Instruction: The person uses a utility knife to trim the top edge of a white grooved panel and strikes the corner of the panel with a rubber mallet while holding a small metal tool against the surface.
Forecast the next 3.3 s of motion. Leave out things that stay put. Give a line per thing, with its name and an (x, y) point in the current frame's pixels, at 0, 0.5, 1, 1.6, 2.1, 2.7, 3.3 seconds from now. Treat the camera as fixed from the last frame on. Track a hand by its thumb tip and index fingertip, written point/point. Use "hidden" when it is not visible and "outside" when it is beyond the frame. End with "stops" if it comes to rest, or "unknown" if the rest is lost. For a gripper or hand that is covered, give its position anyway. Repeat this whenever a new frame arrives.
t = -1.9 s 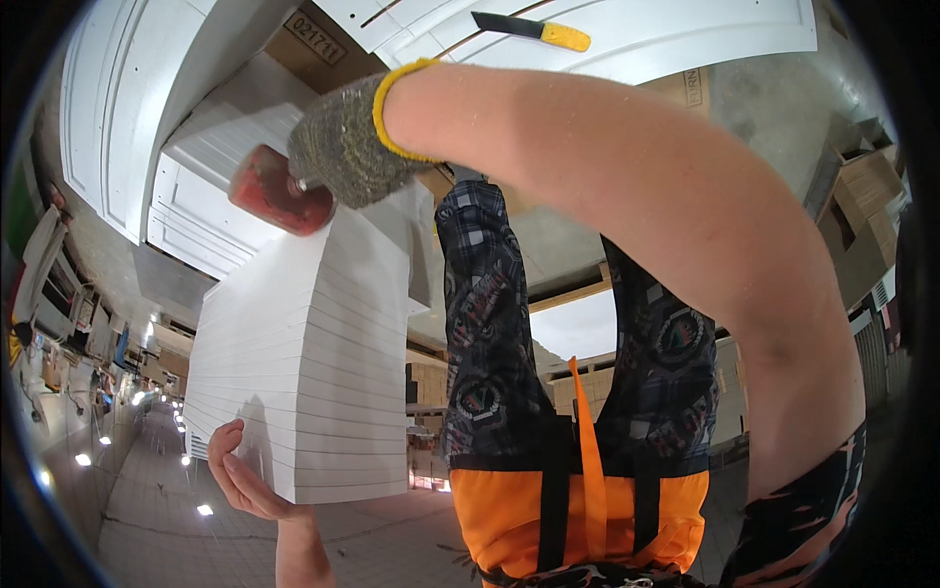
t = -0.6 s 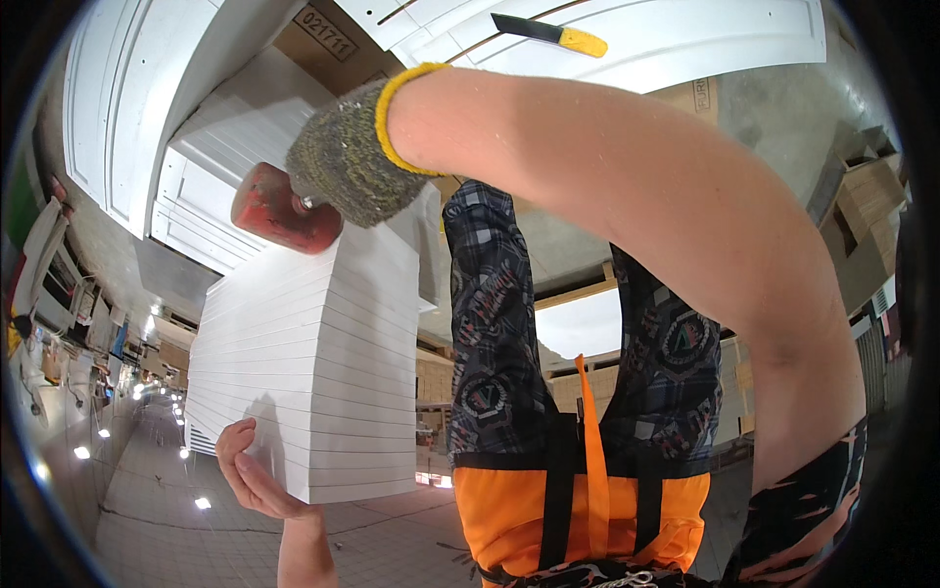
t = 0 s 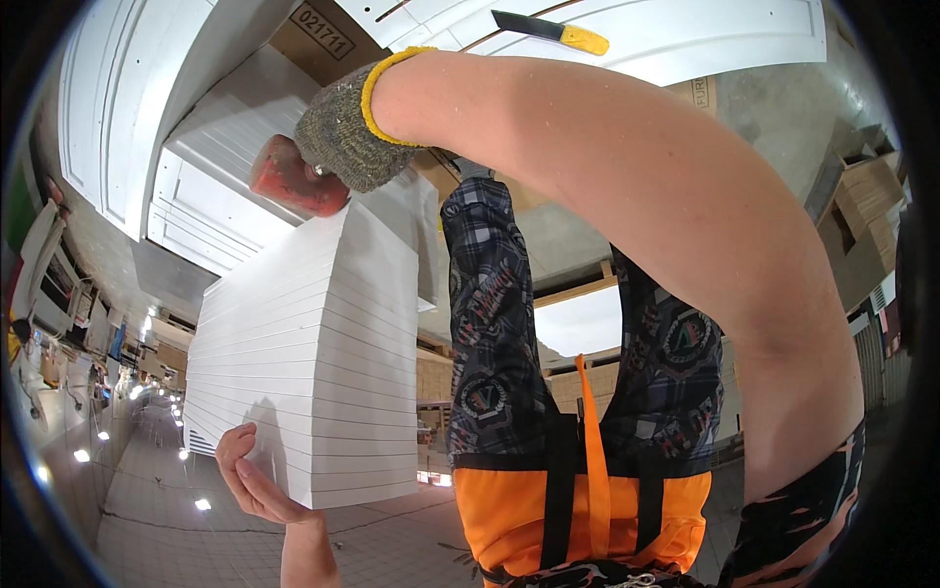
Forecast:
red rubber mallet: (298, 179) (303, 162) (457, 204) (410, 193) (413, 213) (414, 285) (421, 304)
left hand: (247, 467)/(252, 441) (270, 465)/(237, 442) (285, 463)/(227, 442) (291, 464)/(237, 462) (242, 465)/(243, 434) (241, 459)/(248, 430) (266, 451)/(230, 432)
right hand: (332, 163)/(287, 152) (373, 172)/(330, 144) (457, 278)/(464, 218) (423, 287)/(435, 218) (440, 306)/(445, 236) (456, 388)/(452, 317) (462, 410)/(456, 342)

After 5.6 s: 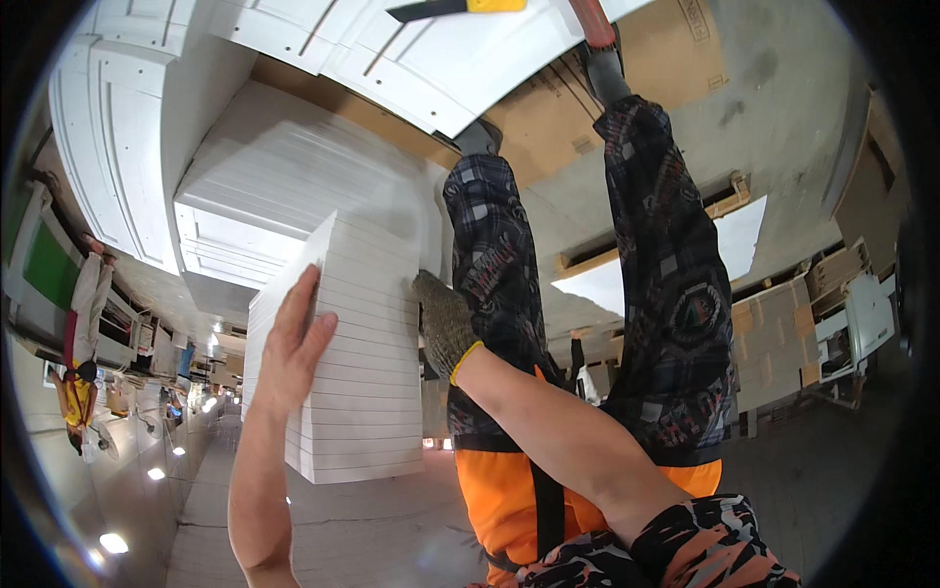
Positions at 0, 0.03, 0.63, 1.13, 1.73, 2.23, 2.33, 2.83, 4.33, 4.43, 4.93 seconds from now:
left hand: (332, 316)/(314, 273) (329, 311)/(310, 269) (324, 300)/(310, 256) (328, 302)/(308, 257) (327, 306)/(310, 259) (327, 306)/(309, 258) (328, 305)/(310, 256) (327, 307)/(312, 256) (324, 234)/(321, 242) (322, 235)/(321, 251) (281, 276)/(274, 251)
right hand: (419, 280)/(415, 277) (416, 282)/(409, 281) (426, 270)/(404, 271) (423, 270)/(408, 272) (423, 276)/(413, 276) (411, 285)/(401, 275) (410, 288)/(401, 276) (407, 299)/(404, 276) (402, 202)/(404, 157) (421, 96)/(420, 36) (483, 33)/(475, 11)

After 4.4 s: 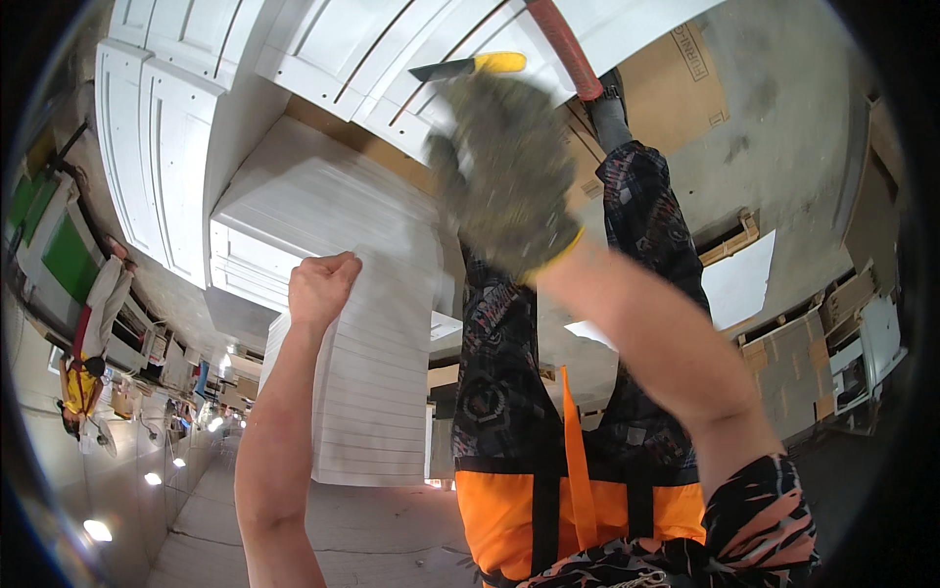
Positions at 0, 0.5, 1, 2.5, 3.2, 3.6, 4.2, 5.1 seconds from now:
yellow-handled utility knife: (470, 65) (468, 68) (371, 299) (361, 275) (356, 267) (358, 272) (377, 222) (362, 263)
left hand: (351, 260)/(348, 275) (312, 291)/(307, 269) (319, 476)/(308, 429) (331, 476)/(289, 464) (317, 494)/(301, 443) (325, 500)/(307, 442) (314, 494)/(306, 439) (313, 495)/(303, 442)
right hand: (444, 144)/(444, 93) (499, 87)/(492, 67) (388, 312)/(384, 290) (372, 288)/(372, 272) (369, 279)/(369, 267) (371, 284)/(369, 268) (379, 238)/(384, 230) (374, 277)/(372, 261)

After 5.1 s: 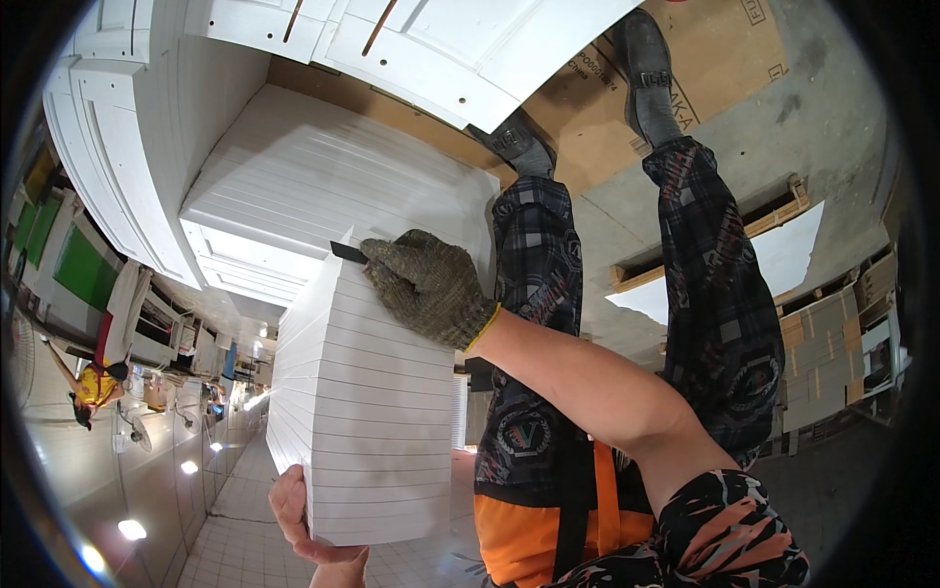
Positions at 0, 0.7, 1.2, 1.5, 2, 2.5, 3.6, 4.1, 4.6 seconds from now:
yellow-handled utility knife: (358, 256) (364, 212) (367, 240) (367, 239) (374, 207) (351, 220) (366, 446) (341, 438) (462, 240)
left hand: (317, 548)/(302, 486) (311, 545)/(302, 481) (315, 554)/(305, 488) (314, 551)/(302, 485) (311, 550)/(302, 485) (309, 540)/(288, 480) (366, 538)/(330, 499) (368, 532)/(327, 489) (293, 512)/(305, 470)
right hand: (374, 274)/(370, 252) (376, 225)/(379, 219) (382, 261)/(378, 235) (383, 255)/(376, 239) (387, 220)/(388, 210) (368, 265)/(357, 236) (407, 333)/(376, 311) (383, 362)/(363, 337) (466, 272)/(466, 261)

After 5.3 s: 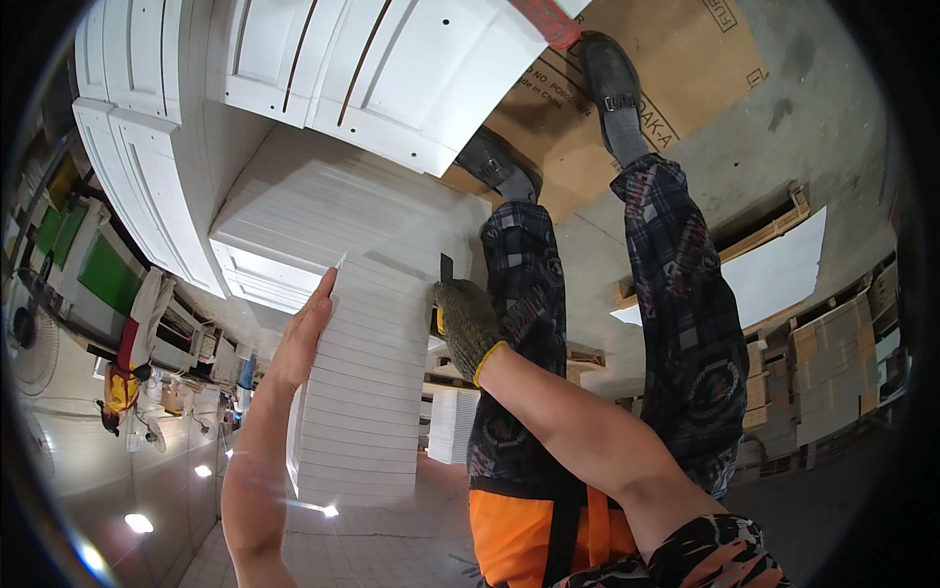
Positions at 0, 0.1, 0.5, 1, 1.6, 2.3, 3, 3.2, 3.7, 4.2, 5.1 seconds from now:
yellow-handled utility knife: (445, 281) (455, 272) (448, 280) (454, 292) (457, 288) (454, 287) (455, 285) (459, 281) (389, 256) (367, 245) (365, 267)
left hand: (327, 297)/(333, 273) (332, 289)/(338, 265) (328, 297)/(334, 270) (328, 300)/(331, 273) (331, 302)/(336, 271) (336, 277)/(338, 259) (337, 281)/(343, 260) (340, 282)/(343, 260) (221, 456)/(216, 411) (264, 460)/(283, 431) (267, 471)/(279, 447)
right hand: (440, 284)/(430, 296) (439, 283)/(434, 294) (437, 287)/(434, 301) (450, 296)/(440, 310) (451, 291)/(444, 308) (439, 299)/(442, 304) (445, 292)/(438, 301) (446, 289)/(439, 295) (400, 265)/(400, 255) (381, 254)/(374, 233) (380, 276)/(362, 261)

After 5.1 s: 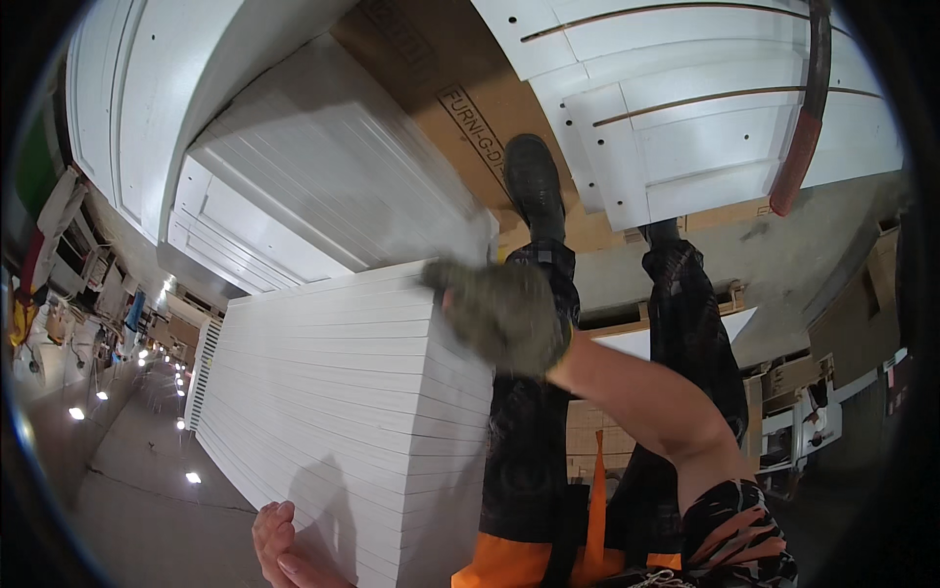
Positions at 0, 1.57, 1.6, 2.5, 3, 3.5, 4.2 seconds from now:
yellow-handled utility knife: (436, 278) (405, 317) (432, 259) (412, 368) (403, 426) (518, 472) (475, 506)
left hand: (282, 557)/(281, 514) (257, 543)/(261, 506) (258, 542)/(262, 505) (273, 530)/(289, 496) (275, 528)/(290, 497) (383, 581)/(341, 541) (399, 569)/(353, 541)
right hand: (456, 296)/(435, 269) (430, 351)/(415, 317) (433, 337)/(416, 298) (431, 496)/(415, 480) (433, 522)/(413, 509) (506, 506)/(501, 495) (468, 531)/(469, 530)

